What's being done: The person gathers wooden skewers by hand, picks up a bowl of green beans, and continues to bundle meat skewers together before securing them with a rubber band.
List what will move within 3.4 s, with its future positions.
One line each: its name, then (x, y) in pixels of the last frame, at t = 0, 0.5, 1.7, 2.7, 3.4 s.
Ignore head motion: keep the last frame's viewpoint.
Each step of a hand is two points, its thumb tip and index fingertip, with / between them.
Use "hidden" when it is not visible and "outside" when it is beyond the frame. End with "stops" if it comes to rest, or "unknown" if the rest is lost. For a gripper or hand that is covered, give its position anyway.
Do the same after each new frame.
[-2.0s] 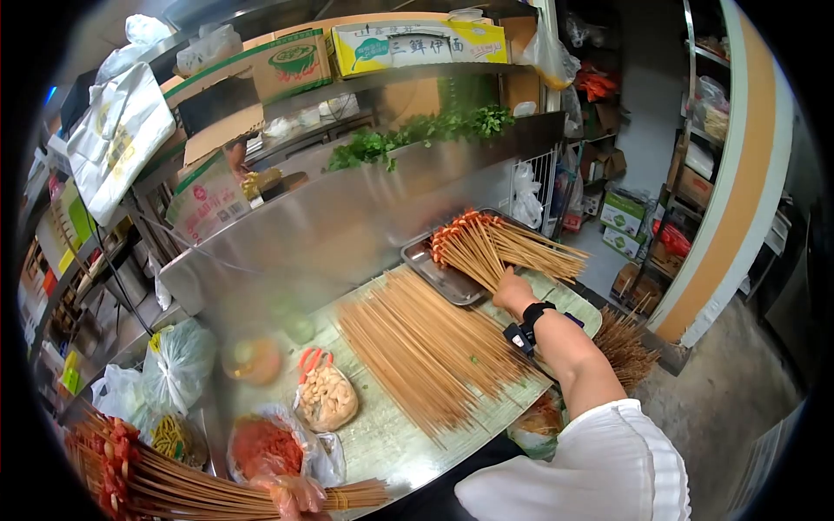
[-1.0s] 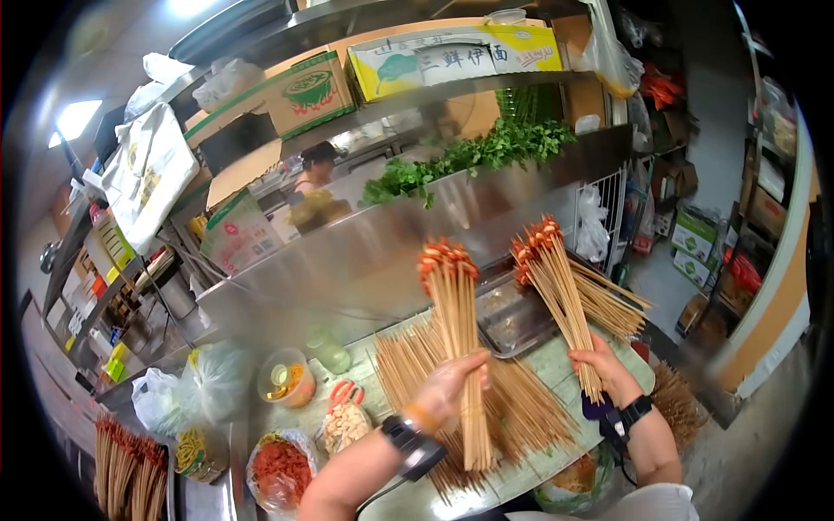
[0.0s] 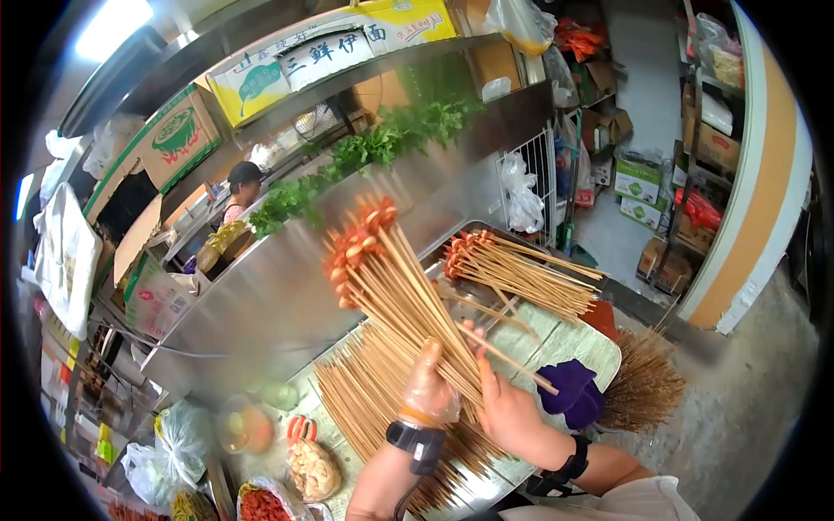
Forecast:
bundle of meat skewers: (410, 306) (375, 331) (293, 437) (250, 520) outside
left hand: (439, 341)/(453, 315) (412, 372)/(422, 365) (328, 501)/(354, 465) outside outside
right hand: (481, 406)/(486, 360) (471, 476)/(478, 416) (366, 442)/(362, 446) outside/(258, 508) (270, 509)/(280, 515)

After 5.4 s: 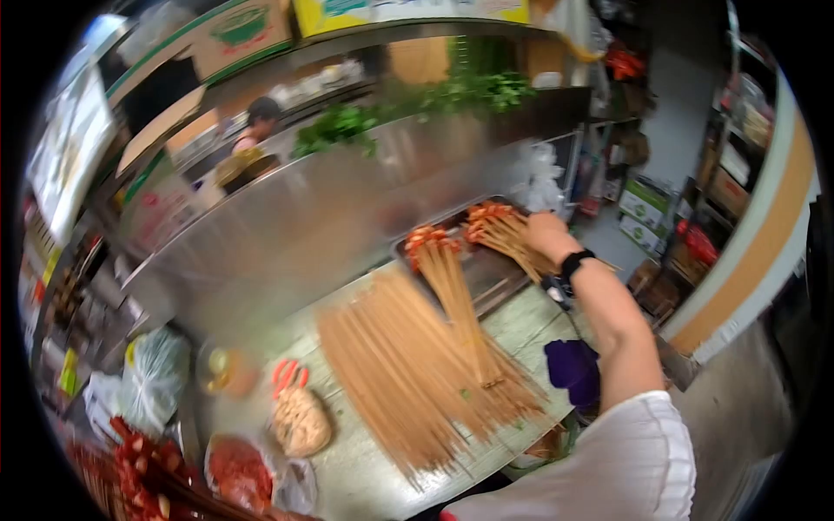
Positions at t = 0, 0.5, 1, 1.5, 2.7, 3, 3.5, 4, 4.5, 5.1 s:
bundle of meat skewers: (176, 495) (175, 449) (261, 456) (244, 462) (215, 476) (224, 486) (268, 426) (164, 489) outside (114, 497)
left hand: outside/(286, 515) (269, 503)/(246, 492) (326, 497)/(303, 481) (308, 486)/(291, 478) (309, 467)/(284, 447) (306, 477)/(276, 448) (300, 480)/(270, 453) (241, 495)/(219, 483) outside/(199, 516) (146, 501)/(159, 503)
right hand: (520, 228)/(528, 224) outside/(271, 476) (318, 499)/(302, 485) (306, 499)/(281, 480) unknown

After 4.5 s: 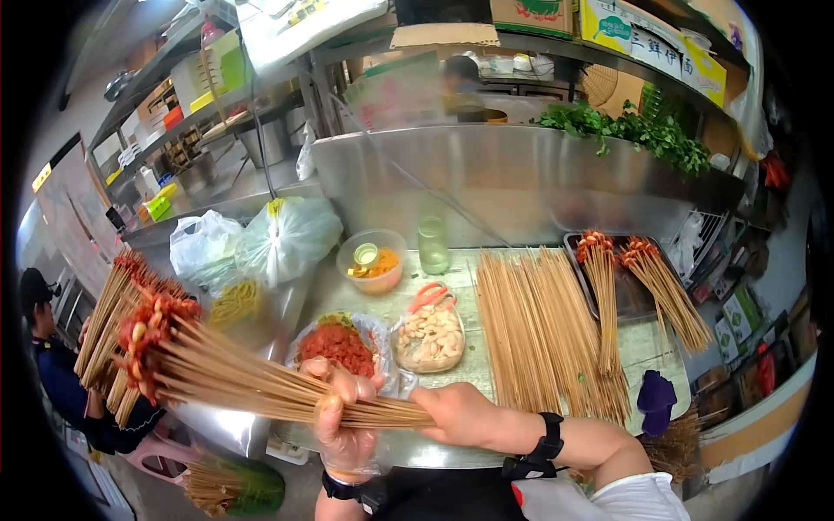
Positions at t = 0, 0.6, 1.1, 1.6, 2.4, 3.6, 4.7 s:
bundle of meat skewers: (254, 382) (210, 320) (211, 314) (224, 329) (228, 344) (218, 351) (412, 303)
yellow rubber band: hidden hidden hidden (383, 250) (361, 234) (430, 352) hidden
left hand: (316, 394)/(315, 383) (284, 340)/(299, 349) (287, 341)/(285, 322) (307, 346)/(305, 345) (325, 354)/(324, 348) (289, 360)/(299, 372) (414, 395)/(405, 364)
right hand: (420, 432)/(417, 405) (390, 236)/(390, 234) (387, 249)/(389, 248) (382, 245)/(386, 244) (369, 234)/(371, 237) (436, 416)/(419, 340) (434, 439)/(422, 423)

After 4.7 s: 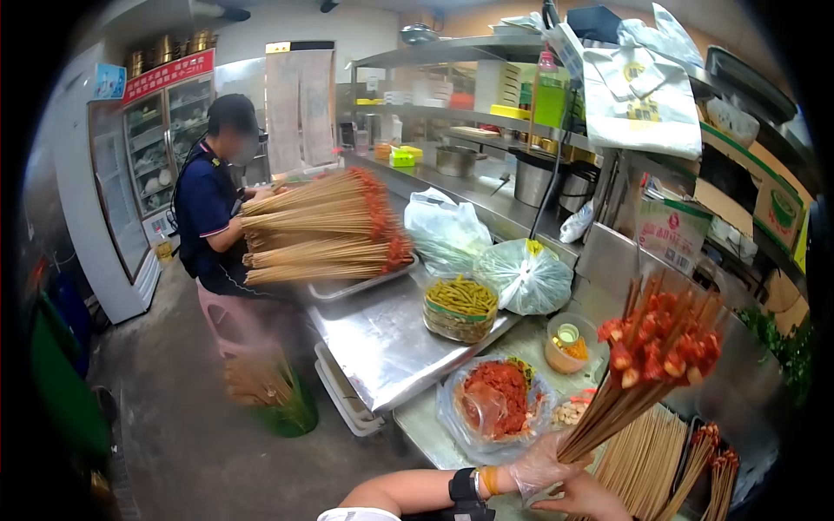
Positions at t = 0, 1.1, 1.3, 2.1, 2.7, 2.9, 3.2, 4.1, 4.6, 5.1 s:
bundle of meat skewers: (623, 397) (598, 386) (628, 397) (570, 381) (633, 399) (636, 398) (617, 369) (509, 370) (533, 366) (710, 446)
left hand: (588, 459)/(593, 436) (587, 452)/(586, 449) (597, 457)/(602, 431) (588, 441)/(584, 446) (598, 477)/(609, 456) (593, 477)/(604, 450) (590, 443)/(593, 413) (548, 404)/(550, 419) (578, 449)/(574, 447) (577, 490)/(588, 470)
right hand: (543, 501)/(541, 485) (591, 465)/(594, 445) (558, 502)/(560, 482) (629, 469)/(627, 448) outside outside/(554, 520) (542, 514)/(551, 490) (577, 478)/(585, 476) (543, 502)/(564, 470) outside/(678, 520)

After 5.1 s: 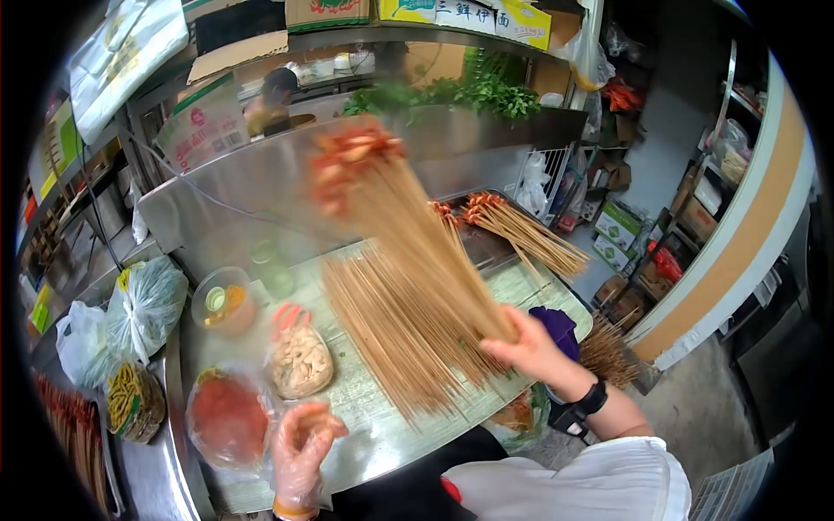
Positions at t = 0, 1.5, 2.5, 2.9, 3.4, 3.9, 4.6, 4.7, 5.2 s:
bundle of meat skewers: (417, 241) (488, 238) stops
bundle of meat skewers: (524, 233) (524, 233) (527, 212) (499, 188) (255, 330) (317, 328) (222, 384) (200, 380) (192, 415)
left hand: (330, 436)/(317, 407) (316, 434)/(315, 426) (303, 466)/(302, 454) (313, 440)/(303, 414) (304, 394)/(279, 332) (338, 418)/(297, 375) (307, 414)/(297, 394) (284, 409)/(276, 396) (251, 408)/(243, 400)
right hand: (483, 345)/(484, 315) (523, 262)/(541, 230) (531, 262)/(542, 249) (516, 284)/(524, 245) (337, 434)/(316, 394) (343, 424)/(323, 403) (323, 442)/(313, 431) (317, 446)/(308, 427) (327, 383)/(308, 394)

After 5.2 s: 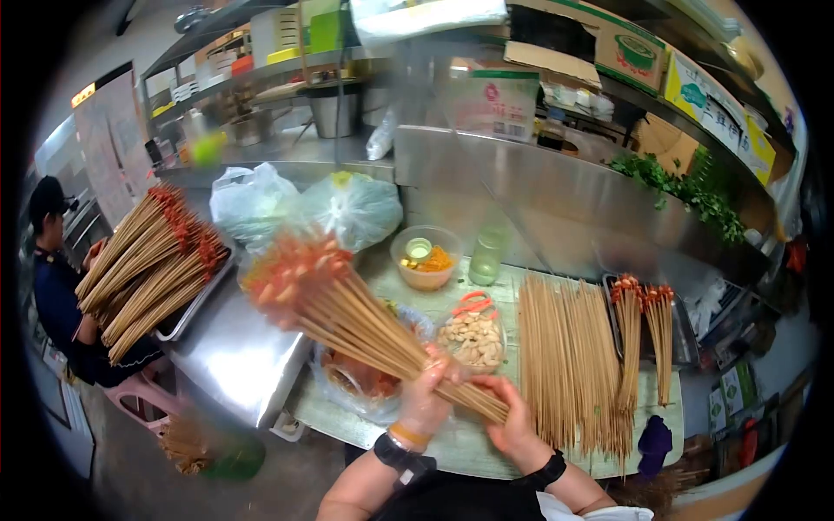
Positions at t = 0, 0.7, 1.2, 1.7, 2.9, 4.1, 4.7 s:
bundle of meat skewers: (365, 332) (285, 314) (267, 253) (260, 293) (372, 314) (403, 283) (427, 317)
yellow rubber band: hidden hidden hidden (440, 238) (492, 365) (510, 383) (540, 335)
left hand: (444, 364)/(435, 353) (384, 342)/(388, 334) (335, 344)/(335, 328) (346, 328)/(343, 328) (446, 393)/(452, 378) (513, 372)/(501, 355) (497, 369)/(494, 371)
right hand: (505, 379)/(476, 378) (443, 384)/(441, 355) (441, 249)/(440, 248) (447, 239)/(448, 238) (494, 401)/(492, 346) (510, 426)/(508, 374) (535, 356)/(525, 328)

